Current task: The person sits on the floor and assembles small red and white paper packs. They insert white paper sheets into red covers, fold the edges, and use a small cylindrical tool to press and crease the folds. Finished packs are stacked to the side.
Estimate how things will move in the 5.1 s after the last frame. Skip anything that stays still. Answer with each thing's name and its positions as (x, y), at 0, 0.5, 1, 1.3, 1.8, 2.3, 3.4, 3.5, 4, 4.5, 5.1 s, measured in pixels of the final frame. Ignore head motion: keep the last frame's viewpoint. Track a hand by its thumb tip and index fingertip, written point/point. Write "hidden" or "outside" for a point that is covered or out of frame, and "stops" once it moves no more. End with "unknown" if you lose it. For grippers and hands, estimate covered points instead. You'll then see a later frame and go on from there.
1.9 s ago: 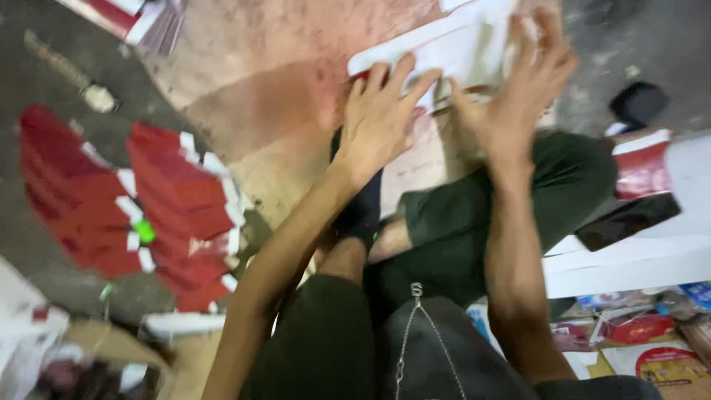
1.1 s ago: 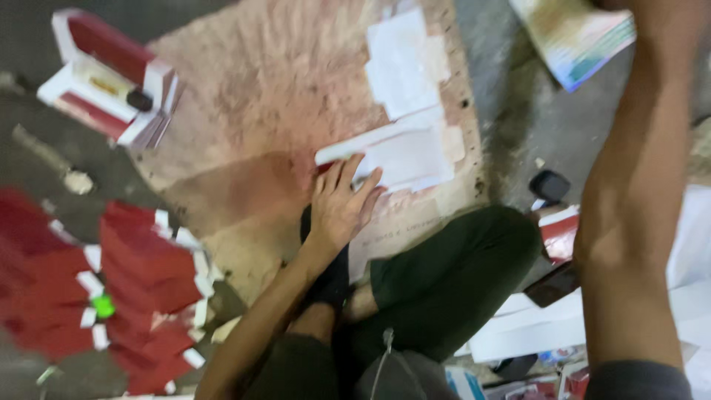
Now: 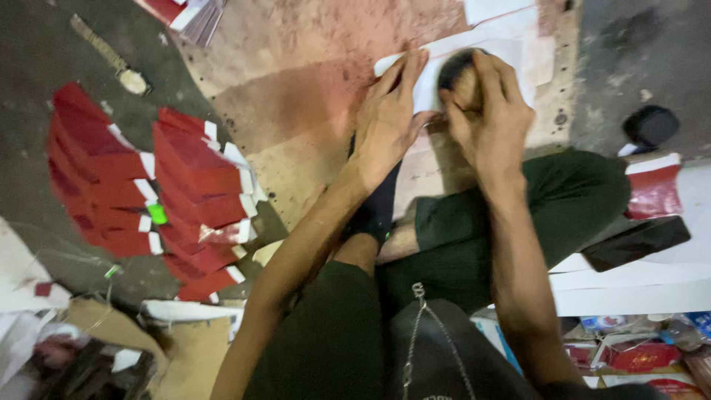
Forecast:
round black and brown pressing tool: (464, 80) (483, 73) (526, 60) (512, 102) (453, 93) (458, 58) (526, 103) (495, 80) (491, 60) (508, 107) hidden
white paper pack with red panel: (439, 76) (443, 91) (440, 87) (450, 70) (444, 62) (436, 85) (443, 78) (438, 75) (443, 77) (440, 86) (439, 75)
left hand: (432, 118)/(413, 46) (438, 133)/(440, 78) (425, 123)/(448, 95) (423, 126)/(414, 60) (425, 120)/(412, 38) (430, 133)/(421, 67) (417, 115)/(448, 90) (421, 120)/(452, 95) (423, 123)/(456, 88) (423, 137)/(424, 99) (414, 104)/(425, 80)
right hand: (450, 104)/(479, 64) (464, 102)/(495, 71) (517, 94)/(535, 59) (480, 116)/(521, 83) (445, 103)/(461, 64) (451, 90)/(472, 53) (504, 102)/(537, 69) (488, 104)/(515, 72) (482, 78)/(519, 46) (494, 116)/(547, 100) (430, 128)/(499, 67)

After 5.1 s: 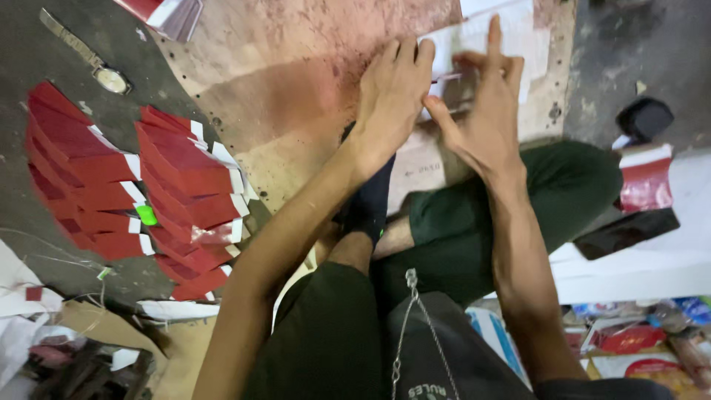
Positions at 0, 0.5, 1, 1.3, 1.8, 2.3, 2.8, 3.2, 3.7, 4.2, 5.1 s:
white paper pack with red panel: (435, 56) (262, 24) stops
bundle of white and red paper blanks: hidden (464, 73) (465, 59) (468, 71) (398, 100) (364, 116) (378, 125) (339, 96) (333, 93) (344, 109) (346, 91)
left hand: (409, 87)/(421, 61) (417, 50)/outside (434, 74)/outside (443, 89)/(440, 6) (376, 132)/(374, 109) (347, 145)/(345, 110) (346, 135)/(338, 97) (323, 135)/(314, 99) (308, 131)/(298, 89) (314, 129)/(312, 113) (331, 121)/(331, 111)
right hand: (427, 115)/(501, 46) (446, 103)/(487, 43) (467, 94)/(507, 83) (473, 98)/(485, 83) (408, 117)/(416, 116) (368, 142)/(400, 94) (421, 116)/(419, 108) (390, 139)/(409, 116) (396, 147)/(430, 102) (396, 134)/(402, 118) (392, 140)/(389, 125)

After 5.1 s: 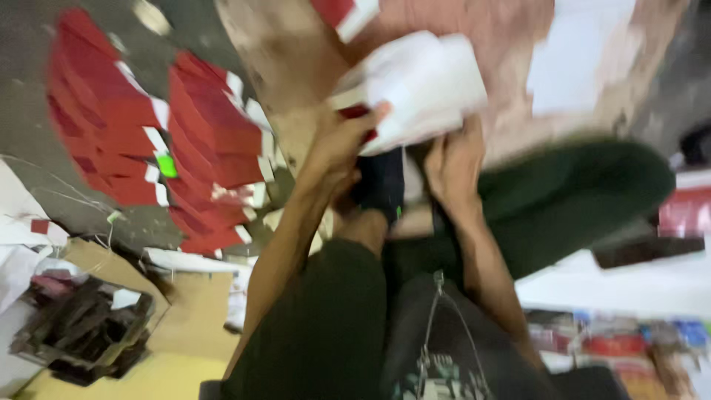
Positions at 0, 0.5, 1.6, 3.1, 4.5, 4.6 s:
bundle of white and red paper blanks: (409, 91) (409, 109) (421, 111) (397, 128) (429, 151) (401, 118)
left hand: (390, 119)/(389, 108) (384, 129)/(377, 107) (392, 139)/(388, 120) (377, 125)/(371, 112) (392, 150)/(382, 113) (400, 146)/(393, 116)
right hand: (443, 150)/(441, 134) (447, 124)/(447, 110) (449, 153)/(452, 140) (436, 150)/(448, 133) (467, 153)/(463, 138) (435, 162)/(445, 142)

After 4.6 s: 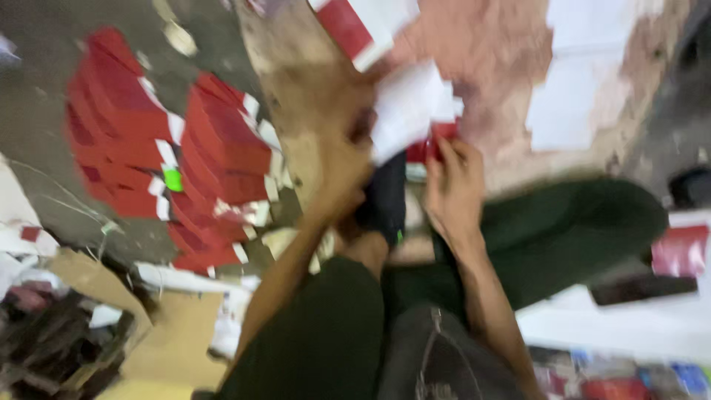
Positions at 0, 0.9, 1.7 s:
bundle of white and red paper blanks: (400, 109) (403, 123) (400, 104)
left hand: (400, 137)/(391, 107) (395, 119)/(390, 91) (376, 137)/(367, 118)
right hand: (435, 154)/(445, 134) (453, 121)/(456, 97) (438, 149)/(442, 135)

